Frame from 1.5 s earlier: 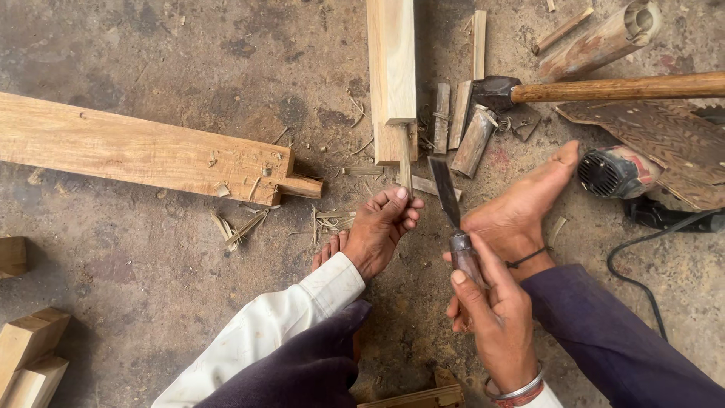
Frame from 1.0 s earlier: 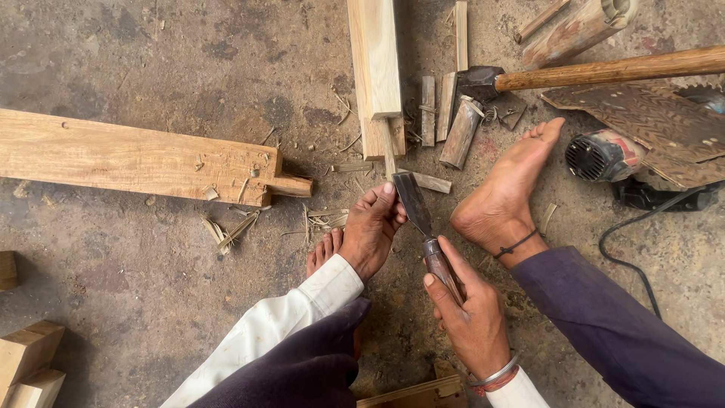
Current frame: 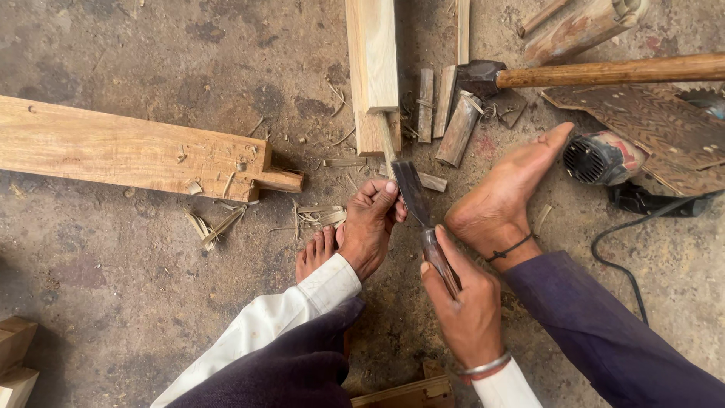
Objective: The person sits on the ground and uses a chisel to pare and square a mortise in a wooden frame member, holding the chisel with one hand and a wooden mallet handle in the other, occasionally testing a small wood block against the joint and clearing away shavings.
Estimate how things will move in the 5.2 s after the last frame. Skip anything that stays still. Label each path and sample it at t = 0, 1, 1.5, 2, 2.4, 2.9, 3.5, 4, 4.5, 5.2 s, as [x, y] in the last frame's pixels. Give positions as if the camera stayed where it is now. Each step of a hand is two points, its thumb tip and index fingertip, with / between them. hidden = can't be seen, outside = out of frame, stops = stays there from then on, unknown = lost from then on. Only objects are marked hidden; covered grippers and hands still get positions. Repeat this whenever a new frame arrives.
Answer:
chisel with wooden handle: [428, 230] [420, 238] [420, 228] [419, 232] [420, 224] [428, 225] [416, 238] [417, 239] [421, 225] [421, 195]
left hand: [394, 174]/[400, 179] [386, 175]/[392, 179] [384, 174]/[391, 178] [390, 170]/[395, 176] [386, 176]/[394, 182] [385, 177]/[392, 184] [375, 176]/[385, 190] [380, 178]/[392, 188] [385, 177]/[396, 187] [386, 173]/[399, 183]
right hand: [429, 270]/[442, 232] [419, 272]/[431, 239] [415, 261]/[429, 227] [415, 250]/[429, 213] [418, 256]/[432, 219] [429, 264]/[439, 231] [414, 274]/[426, 239] [415, 260]/[429, 223] [420, 254]/[434, 220] [417, 236]/[433, 202]

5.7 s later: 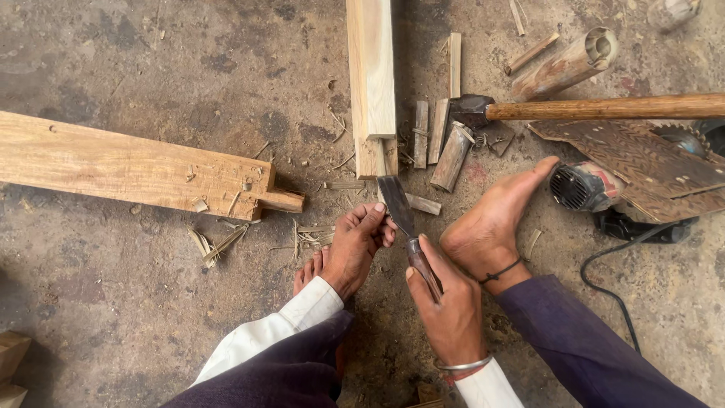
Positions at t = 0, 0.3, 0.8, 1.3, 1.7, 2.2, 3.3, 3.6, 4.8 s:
chisel with wooden handle: [413, 240] [414, 217] [433, 220] [423, 235] [407, 248] [415, 228] [451, 225] [480, 223] [365, 218]
thin pale bamboo peg: [383, 172] [384, 177] [373, 176] [371, 170] [377, 177] [384, 175] [289, 108] [284, 73] [284, 73]
flat brownish bamboo strip: [421, 134] [421, 134] [421, 134] [421, 134] [421, 134] [421, 134] [421, 134] [421, 134] [208, 163]
left hand: [383, 198]/[392, 205] [380, 198]/[389, 205] [367, 200]/[364, 188] [366, 193]/[354, 183] [376, 196]/[379, 183] [387, 193]/[386, 184] [315, 136]/[278, 104] [415, 141]/[433, 120] [131, 147]/[134, 113]
right hand: [410, 255]/[424, 219] [414, 249]/[427, 217] [436, 248]/[444, 218] [428, 263]/[434, 232] [405, 283]/[417, 249] [412, 268]/[425, 237] [464, 254]/[461, 227] [496, 268]/[494, 229] [411, 205]/[417, 149]

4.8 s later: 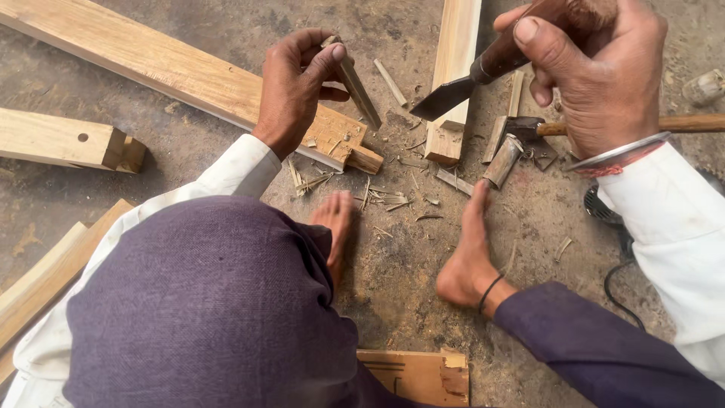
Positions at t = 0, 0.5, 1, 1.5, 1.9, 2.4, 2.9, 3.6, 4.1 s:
chisel with wooden handle: [487, 68] [399, 56] [359, 52] [340, 43] [329, 36] [322, 48] [333, 38] [331, 46] [347, 36]
flat brownish bamboo strip: [356, 86] [333, 112] [326, 107] stops
left hand: [338, 50]/[337, 38] [336, 104]/[331, 88] [315, 81]/[310, 78] [313, 78]/[308, 77] [313, 79]/[308, 79] [310, 83]/[318, 82] [314, 81]/[316, 74] stops
right hand: [522, 41]/[521, 36] [395, 5]/[401, 9] outside/[375, 34] outside/[363, 34] [369, 3]/[353, 33] outside/[351, 40] outside/[365, 30] outside/[361, 36] outside/[377, 29]

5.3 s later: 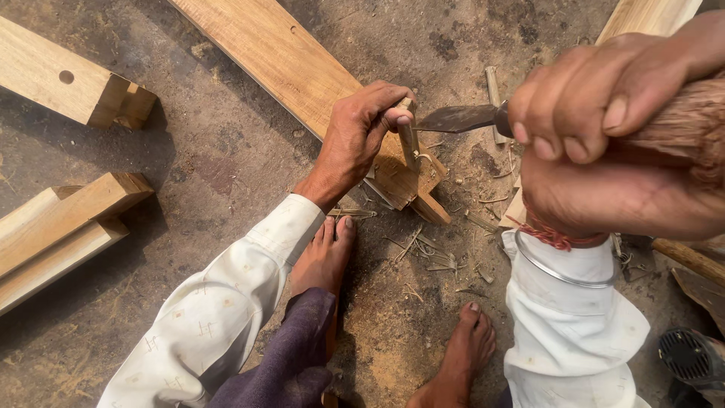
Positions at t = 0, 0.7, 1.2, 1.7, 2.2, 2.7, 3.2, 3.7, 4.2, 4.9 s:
chisel with wooden handle: [515, 119] [479, 141] [517, 119] [474, 141] [475, 144] [463, 149] [492, 129] [474, 136] [468, 143] [502, 134]
flat brownish bamboo strip: [408, 135] [408, 135] [408, 136] [408, 134] [408, 133] [409, 135] [413, 139] [406, 142] [402, 149] [406, 142]
left hand: [408, 114]/[408, 99] [411, 108]/[410, 97] [406, 112]/[404, 99] [409, 111]/[409, 98] [409, 112]/[408, 98] [410, 117]/[413, 94] [413, 120]/[412, 100] [404, 113]/[407, 99] [396, 127]/[401, 109] [410, 122]/[410, 110]
right hand: [693, 105]/[570, 130] [601, 115]/[516, 140] [698, 132]/[571, 134] [609, 129]/[518, 138] [572, 94]/[503, 126] [545, 107]/[491, 138] [617, 125]/[527, 136] [645, 113]/[534, 121] [601, 109]/[516, 139] [661, 129]/[554, 145]

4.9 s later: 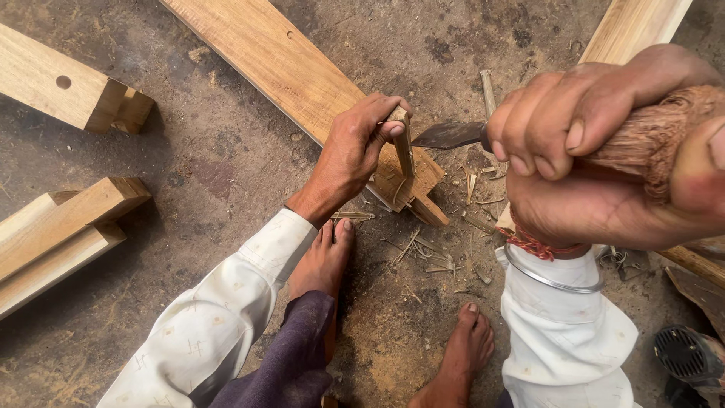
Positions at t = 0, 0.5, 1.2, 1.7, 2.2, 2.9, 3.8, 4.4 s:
chisel with wooden handle: [498, 136] [457, 153] [500, 134] [454, 152] [471, 147] [444, 164] [456, 130] [451, 139]
left hand: [408, 124]/[407, 112] [411, 127]/[409, 110] [407, 126]/[407, 118] [409, 122]/[409, 108] [406, 120]/[402, 113] [409, 120]/[410, 105] [399, 106]/[392, 97] [400, 108]/[399, 94]
right hand: [653, 130]/[549, 146] [561, 133]/[497, 146] [673, 150]/[553, 153] [575, 116]/[504, 140] [594, 106]/[513, 132] [506, 128]/[462, 143] [529, 89]/[473, 121] [510, 99]/[462, 123]

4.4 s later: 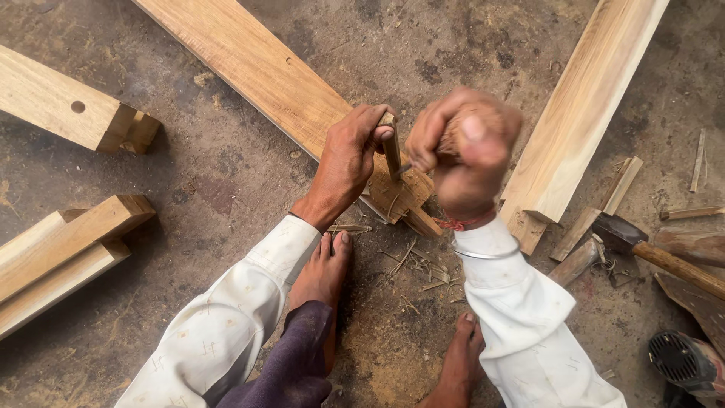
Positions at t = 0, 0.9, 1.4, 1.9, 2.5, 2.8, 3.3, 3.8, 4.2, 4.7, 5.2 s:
chisel with wooden handle: [436, 153] [442, 155] [440, 142] [467, 132] [435, 156] [433, 149] [430, 163] [425, 162] [459, 132] [436, 142] [439, 142]
left hand: [391, 126]/[390, 113] [385, 132]/[390, 128] [383, 132]/[380, 118] [388, 137]/[383, 116] [386, 136]/[383, 123] [389, 136]/[384, 118] [386, 134]/[381, 115] [386, 146]/[394, 127] [377, 134]/[382, 120] [371, 134]/[381, 121] [371, 137]/[381, 125]
right hand: [485, 117]/[446, 139] [478, 124]/[446, 147] [520, 117]/[467, 140] [542, 118]/[479, 134] [502, 100]/[455, 134] [503, 121]/[458, 141] [491, 121]/[453, 146] [474, 116]/[446, 139] [560, 132]/[490, 147] [547, 108]/[478, 135] [535, 96]/[471, 127]

